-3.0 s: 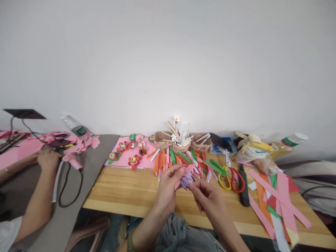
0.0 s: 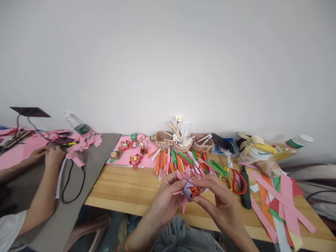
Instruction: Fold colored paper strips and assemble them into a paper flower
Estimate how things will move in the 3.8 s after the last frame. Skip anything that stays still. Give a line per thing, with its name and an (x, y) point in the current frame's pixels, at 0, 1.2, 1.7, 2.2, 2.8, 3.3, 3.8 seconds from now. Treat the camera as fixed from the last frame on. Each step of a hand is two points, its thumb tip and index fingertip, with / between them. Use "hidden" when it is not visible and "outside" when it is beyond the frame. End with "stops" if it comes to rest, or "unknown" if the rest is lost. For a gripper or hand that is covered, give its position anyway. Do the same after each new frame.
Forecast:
pink, purple and orange paper flower: (190, 190) (192, 191) (187, 193) (191, 199) (190, 196) (193, 204) (193, 200)
left hand: (187, 180)/(184, 181) (188, 177)/(187, 184) (193, 181)/(186, 177) (194, 188)/(189, 182) (191, 189)/(188, 186) (194, 198)/(191, 192) (194, 192)/(188, 189)
right hand: (191, 199)/(190, 182) (190, 191)/(193, 194) (196, 194)/(194, 185) (197, 186)/(189, 182) (200, 191)/(193, 184) (199, 192)/(197, 194) (196, 189)/(199, 197)

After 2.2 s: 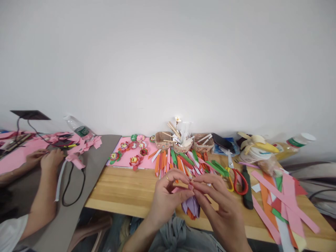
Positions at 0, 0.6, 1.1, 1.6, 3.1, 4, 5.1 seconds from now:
pink, purple and orange paper flower: (191, 202) (190, 198) (192, 206) (192, 203) (189, 200) (189, 183) (185, 184)
left hand: (194, 190)/(189, 184) (191, 192)/(187, 188) (194, 200)/(190, 194) (194, 194)/(187, 191) (192, 186)/(186, 189) (199, 194)/(197, 177) (194, 190)/(190, 172)
right hand: (196, 188)/(189, 184) (200, 193)/(192, 186) (199, 194)/(196, 196) (196, 191)/(199, 199) (193, 187)/(191, 191) (193, 182)/(196, 195) (194, 187)/(196, 199)

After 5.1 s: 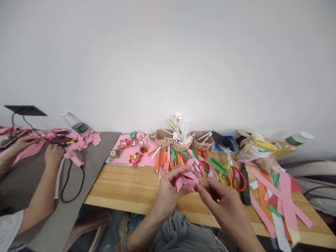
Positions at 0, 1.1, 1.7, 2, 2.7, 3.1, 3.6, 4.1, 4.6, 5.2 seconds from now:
pink, purple and orange paper flower: (187, 181) (193, 186) (197, 188) (197, 188) (192, 201) (194, 206) (190, 210) (187, 214) (193, 208) (190, 198)
left hand: (197, 188)/(192, 169) (187, 180)/(193, 174) (189, 188)/(198, 180) (189, 186)/(196, 180) (195, 189)/(192, 192) (197, 187)/(190, 190) (196, 187)/(193, 191) (193, 191)/(191, 194) (191, 191)/(192, 192) (186, 184)/(192, 186)
right hand: (196, 184)/(198, 196) (198, 177)/(195, 171) (203, 185)/(194, 179) (203, 185)/(195, 179) (196, 188)/(199, 195) (194, 187)/(196, 196) (196, 189)/(193, 196) (196, 192)/(194, 202) (195, 186)/(192, 192) (196, 186)/(193, 188)

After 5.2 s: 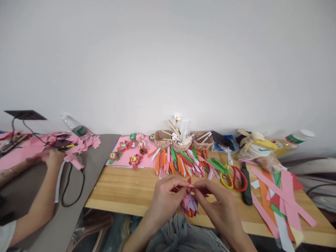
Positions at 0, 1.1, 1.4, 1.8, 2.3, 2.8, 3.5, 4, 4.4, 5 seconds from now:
pink, purple and orange paper flower: (190, 200) (188, 186) (187, 185) (186, 186) (182, 177) (192, 191) (193, 190) (193, 189) stops
left hand: (185, 186)/(191, 188) (198, 195)/(196, 175) (198, 191)/(192, 175) (193, 190)/(190, 173) (182, 175)/(185, 170) (183, 176)/(190, 177) (187, 183)/(194, 177) (187, 188)/(197, 178) (184, 186)/(195, 177) (190, 186)/(193, 188)
right hand: (195, 188)/(192, 190) (193, 180)/(197, 192) (193, 182)/(198, 194) (195, 184)/(198, 195) (199, 183)/(205, 195) (193, 177)/(193, 178) (196, 184)/(192, 178) (197, 183)/(195, 179) (196, 184)/(192, 180) (196, 185)/(196, 185)

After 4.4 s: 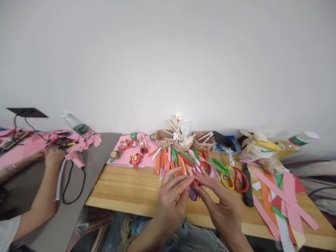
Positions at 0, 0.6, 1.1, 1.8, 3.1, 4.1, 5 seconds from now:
pink, purple and orange paper flower: (194, 190) (194, 188) (194, 207) (191, 213) (191, 203) (190, 190) (187, 189)
left hand: (186, 187)/(197, 177) (191, 187)/(195, 188) (197, 189)/(193, 190) (196, 191)/(196, 192) (192, 189)/(191, 192) (200, 201)/(197, 184) (190, 183)/(190, 182)
right hand: (198, 185)/(194, 181) (198, 186)/(198, 186) (195, 190)/(196, 195) (196, 195)/(196, 201) (194, 191)/(193, 195) (198, 185)/(201, 199) (193, 187)/(198, 200)

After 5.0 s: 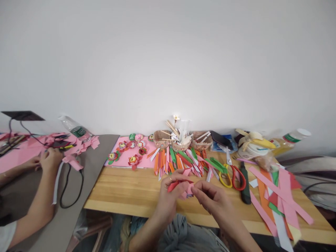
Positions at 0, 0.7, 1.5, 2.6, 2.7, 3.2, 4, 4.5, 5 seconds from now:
pink, purple and orange paper flower: (185, 188) (182, 183) (189, 186) (194, 189) (194, 190) (194, 193) (196, 199) (193, 199) (195, 204)
left hand: (187, 182)/(188, 181) (175, 167)/(179, 174) (171, 162)/(179, 168) (194, 182)/(199, 173) (194, 183)/(197, 173) (194, 183)/(197, 180) (199, 188)/(191, 188) (199, 187)/(187, 187) (201, 191)/(193, 190)
right hand: (190, 185)/(195, 199) (194, 196)/(195, 177) (193, 190)/(188, 176) (199, 185)/(194, 175) (200, 187)/(193, 177) (200, 194)/(194, 179) (202, 194)/(194, 183) (198, 190)/(196, 190) (197, 188)/(199, 196)

